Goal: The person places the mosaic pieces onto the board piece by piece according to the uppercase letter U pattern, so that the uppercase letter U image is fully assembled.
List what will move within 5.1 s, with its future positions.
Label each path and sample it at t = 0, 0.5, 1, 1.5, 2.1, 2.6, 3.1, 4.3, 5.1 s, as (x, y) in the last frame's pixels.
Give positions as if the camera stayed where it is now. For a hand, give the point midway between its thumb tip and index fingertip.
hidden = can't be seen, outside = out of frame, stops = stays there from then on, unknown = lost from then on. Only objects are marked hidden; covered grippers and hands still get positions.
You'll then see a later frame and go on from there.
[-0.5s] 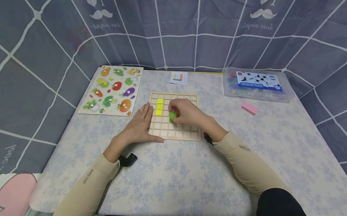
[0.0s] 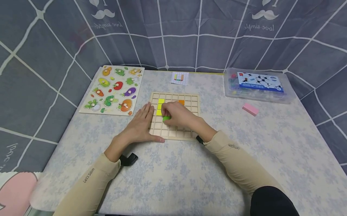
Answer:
red quarter-circle mosaic tile: (208, 136) (208, 136) (208, 136) (208, 136) (208, 134) (208, 133) (208, 127) (178, 117) (160, 117)
right hand: (162, 119) (166, 120) (175, 121) (199, 126) (205, 135) (205, 135) (204, 125) (176, 114) (159, 115)

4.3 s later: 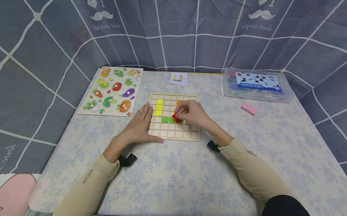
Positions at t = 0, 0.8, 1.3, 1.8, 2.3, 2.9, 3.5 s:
red quarter-circle mosaic tile: (177, 118) (159, 118) stops
right hand: (175, 114) (158, 115) (157, 118) stops

